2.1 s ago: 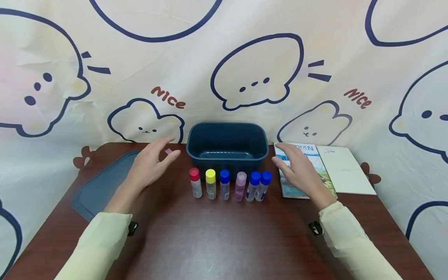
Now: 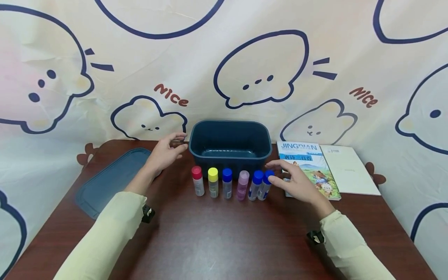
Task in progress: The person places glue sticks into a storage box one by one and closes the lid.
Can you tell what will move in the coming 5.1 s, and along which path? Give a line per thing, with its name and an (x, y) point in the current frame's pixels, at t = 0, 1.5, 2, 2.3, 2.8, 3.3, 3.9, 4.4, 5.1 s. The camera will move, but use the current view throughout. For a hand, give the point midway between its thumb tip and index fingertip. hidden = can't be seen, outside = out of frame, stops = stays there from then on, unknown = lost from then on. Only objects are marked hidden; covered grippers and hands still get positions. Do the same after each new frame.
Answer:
blue-capped glue stick: (265, 185) (266, 183) (272, 177) (274, 174) (275, 171) (276, 166) (277, 158) (279, 154) (277, 144)
right hand: (263, 171) (264, 172) (272, 166) (275, 162) (276, 158) (278, 152) (281, 148) (287, 141) (287, 134)

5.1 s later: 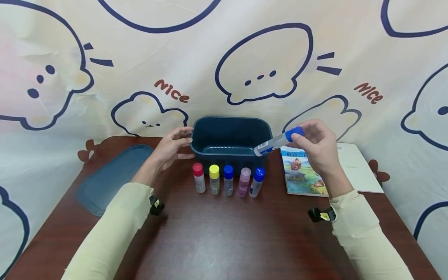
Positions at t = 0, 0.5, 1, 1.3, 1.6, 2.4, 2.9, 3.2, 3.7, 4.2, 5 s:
blue-capped glue stick: (279, 142) (274, 138) (266, 137) (263, 137) (258, 137) (249, 137) (245, 137) stops
right hand: (290, 132) (284, 130) (271, 125) (268, 125) (261, 125) (248, 125) (242, 124) (241, 122) (237, 121) (236, 121) (235, 125)

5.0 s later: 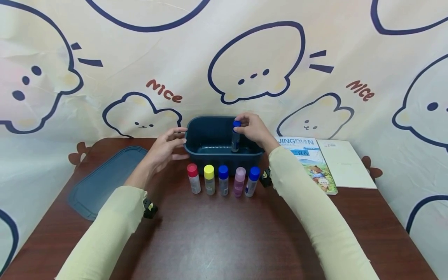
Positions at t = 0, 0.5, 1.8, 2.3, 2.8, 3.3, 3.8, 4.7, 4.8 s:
right hand: (230, 124) (230, 126) (232, 120) (235, 117) (243, 117) (249, 122) (251, 129) (257, 144) (257, 145)

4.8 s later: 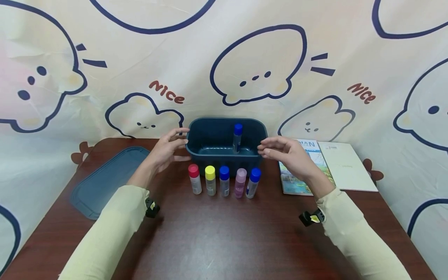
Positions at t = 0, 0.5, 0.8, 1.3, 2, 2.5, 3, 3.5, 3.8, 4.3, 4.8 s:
blue-capped glue stick: (253, 183) (253, 183) (253, 183) (253, 183) (253, 183) (254, 180) (257, 171) (256, 164) (255, 159) (253, 153) (254, 144)
right hand: (258, 147) (257, 157) (255, 164) (253, 170) (250, 174) (252, 171) (257, 162) (257, 154) (256, 149) (256, 142) (259, 131)

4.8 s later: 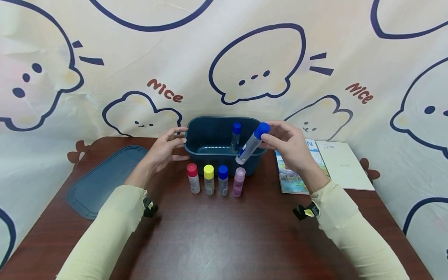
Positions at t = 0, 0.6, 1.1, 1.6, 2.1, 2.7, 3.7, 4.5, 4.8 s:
blue-capped glue stick: (253, 143) (250, 135) (249, 134) (243, 135) (239, 135) (237, 137) (235, 142) stops
right hand: (258, 130) (255, 125) (251, 123) (243, 124) (237, 124) (234, 127) (232, 134) (233, 135) (235, 132)

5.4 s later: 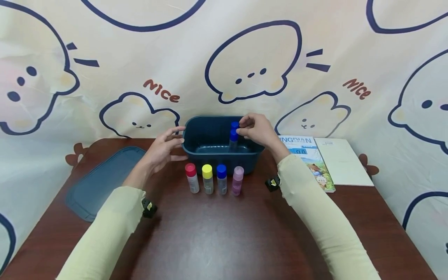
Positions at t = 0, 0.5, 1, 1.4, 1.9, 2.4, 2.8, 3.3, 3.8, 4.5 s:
right hand: (234, 127) (235, 127) (235, 133) (237, 139) (241, 146) (240, 157) (238, 165) (236, 171) stops

